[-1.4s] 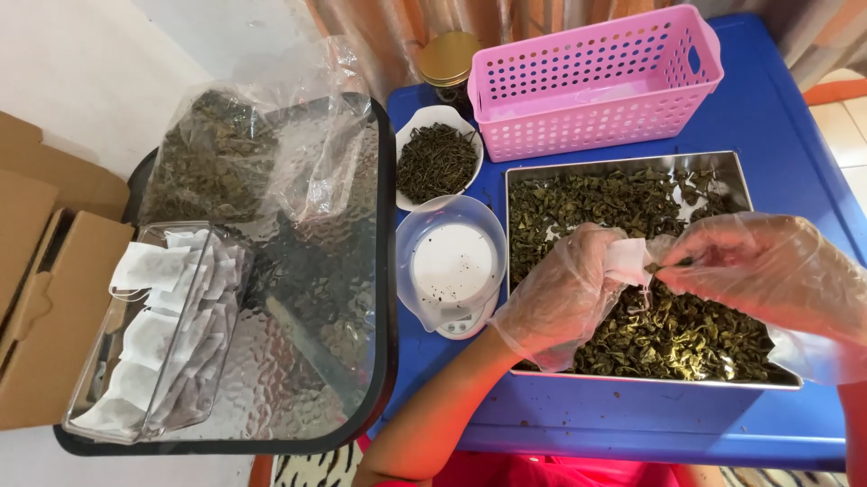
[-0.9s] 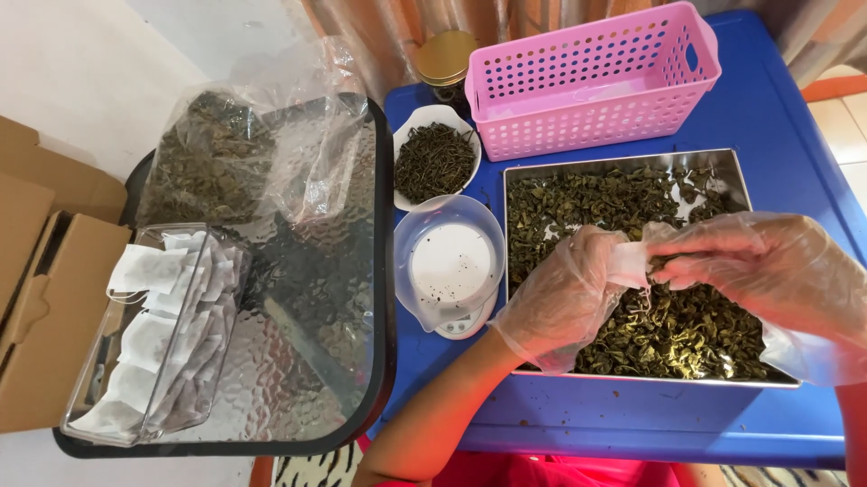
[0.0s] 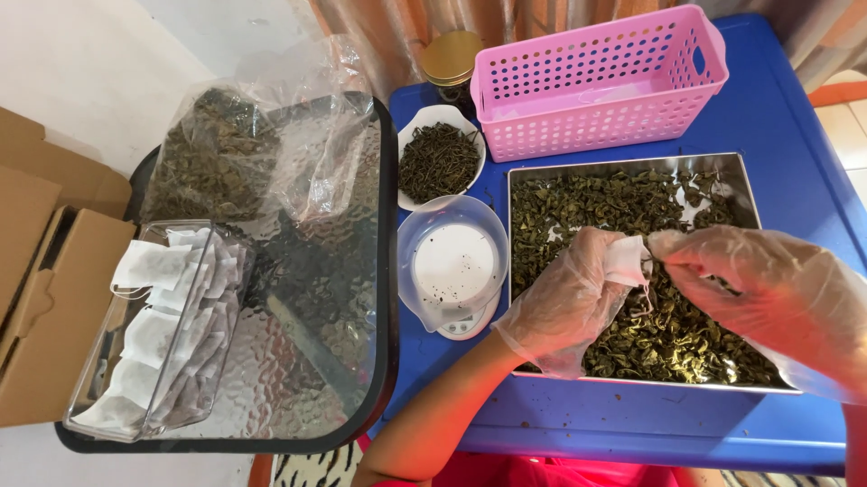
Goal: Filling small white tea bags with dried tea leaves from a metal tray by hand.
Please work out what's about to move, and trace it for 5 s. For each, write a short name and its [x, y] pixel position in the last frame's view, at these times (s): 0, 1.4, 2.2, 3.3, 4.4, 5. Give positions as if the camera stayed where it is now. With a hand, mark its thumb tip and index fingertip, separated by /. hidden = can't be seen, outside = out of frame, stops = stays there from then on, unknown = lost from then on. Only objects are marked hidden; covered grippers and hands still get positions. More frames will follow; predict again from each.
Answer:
small white tea bag: [625, 260] [624, 265] [619, 275] [623, 253] [600, 229] [617, 246]
left hand: [624, 279]/[620, 247] [616, 256]/[617, 246] [617, 260]/[623, 258] [621, 270]/[615, 259] [609, 254]/[598, 232] [606, 263]/[607, 228]
right hand: [680, 260]/[672, 244] [656, 263]/[651, 251] [637, 291]/[624, 281] [652, 282]/[642, 252] [668, 302]/[643, 290] [697, 256]/[690, 238]

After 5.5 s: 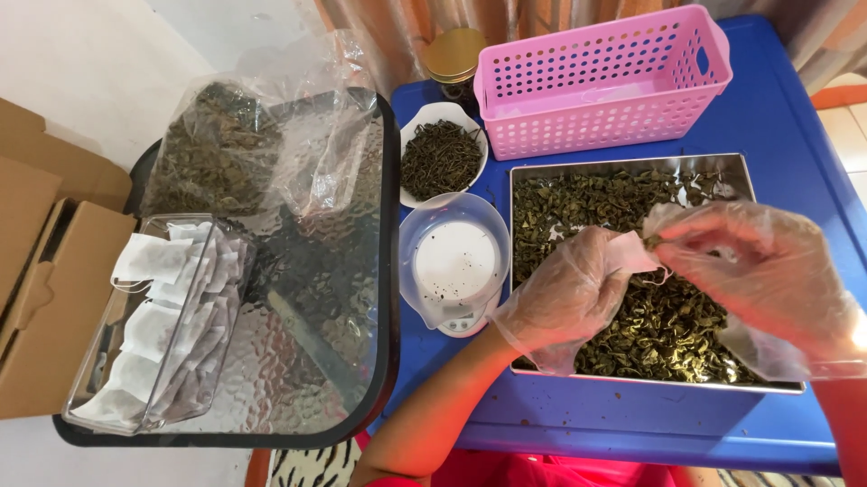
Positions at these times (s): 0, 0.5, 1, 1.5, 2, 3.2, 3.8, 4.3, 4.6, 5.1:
small white tea bag: [629, 253] [625, 246] [627, 248] [630, 252] [623, 241] [633, 263] [628, 263] [630, 250] [609, 232] [612, 236]
left hand: [620, 274]/[614, 256] [617, 266]/[616, 232] [615, 265]/[617, 241] [613, 271]/[619, 245] [621, 265]/[617, 236] [619, 256]/[620, 254] [634, 281]/[641, 239] [621, 262]/[612, 274] [604, 248]/[615, 248] [602, 256]/[597, 253]
right hand: [665, 263]/[659, 237] [672, 251]/[663, 232] [671, 261]/[660, 235] [678, 259]/[646, 250] [639, 282]/[638, 238] [653, 291]/[643, 258] [655, 271]/[655, 266] [690, 260]/[685, 247] [691, 308]/[672, 288] [685, 288]/[671, 286]

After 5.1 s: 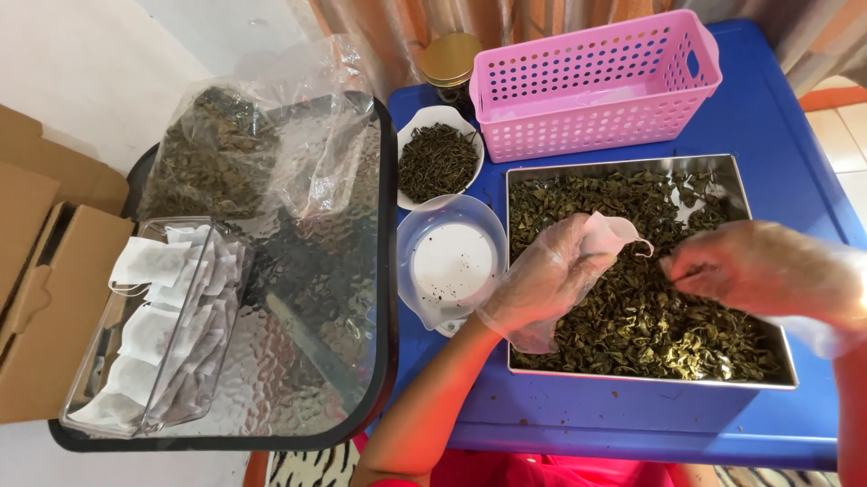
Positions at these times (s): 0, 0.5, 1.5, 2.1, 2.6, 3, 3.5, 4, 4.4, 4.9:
small white tea bag: [610, 235] [627, 255] [623, 252] [620, 248] [627, 255] [638, 269] [631, 263] [627, 257] [624, 258] [638, 252]
left hand: [601, 255]/[595, 252] [614, 273]/[619, 245] [619, 270]/[620, 250] [620, 265]/[613, 261] [632, 276]/[632, 266] [636, 279]/[649, 264] [632, 270]/[628, 259] [631, 267]/[617, 274] [619, 266]/[609, 259] [636, 278]/[613, 273]
right hand: [682, 287]/[668, 285] [681, 243]/[682, 233] [663, 253]/[639, 239] [643, 269]/[638, 250] [647, 262]/[636, 238] [647, 264]/[643, 254] [642, 265]/[635, 251] [646, 265]/[644, 242] [640, 265]/[648, 242] [659, 254]/[664, 230]

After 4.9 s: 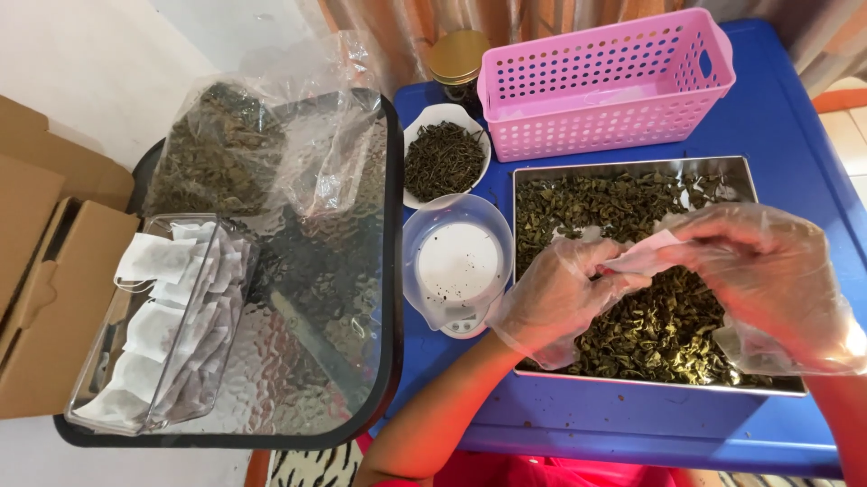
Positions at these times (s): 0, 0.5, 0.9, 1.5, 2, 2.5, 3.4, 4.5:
small white tea bag: [645, 254] [643, 257] [642, 253] [557, 225] hidden hidden hidden hidden
left hand: [643, 281]/[619, 275] [646, 286]/[625, 278] [644, 275]/[618, 282] [512, 191]/[503, 165] [362, 213]/[351, 168] [295, 207]/[303, 144] [322, 215]/[334, 153] [418, 171]/[417, 129]
right hand: [667, 257]/[672, 233] [669, 257]/[668, 240] [655, 265]/[660, 246] [576, 226]/[561, 210] [450, 217]/[440, 209] [544, 198]/[517, 182] [498, 238]/[487, 242] [521, 224]/[514, 231]

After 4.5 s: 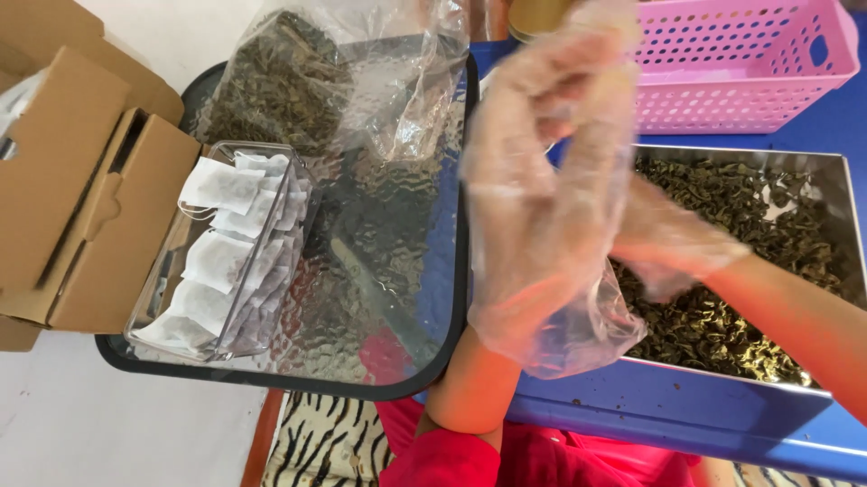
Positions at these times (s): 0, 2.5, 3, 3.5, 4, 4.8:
left hand: [624, 90]/[604, 47] [119, 345]/[159, 190] unknown

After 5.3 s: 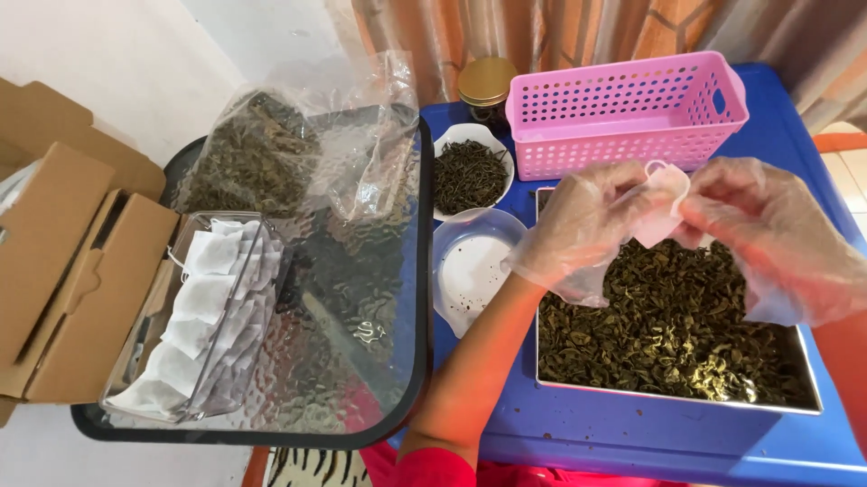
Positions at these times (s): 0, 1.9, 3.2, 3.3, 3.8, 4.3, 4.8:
small white tea bag: [660, 206] [640, 167] [697, 222] [692, 225] [684, 215] [672, 209] [672, 221]
left hand: [669, 195]/[651, 212] [615, 158]/[603, 179] [693, 244]/[700, 253] [679, 238]/[687, 257] [696, 248]/[690, 246] [671, 232]/[662, 250] [669, 242]/[673, 244]
right hand: [690, 217]/[685, 205] [504, 88]/[526, 128] [704, 248]/[699, 242] [699, 249]/[691, 243] [690, 256]/[694, 235] [687, 257]/[685, 231] [713, 254]/[701, 251]

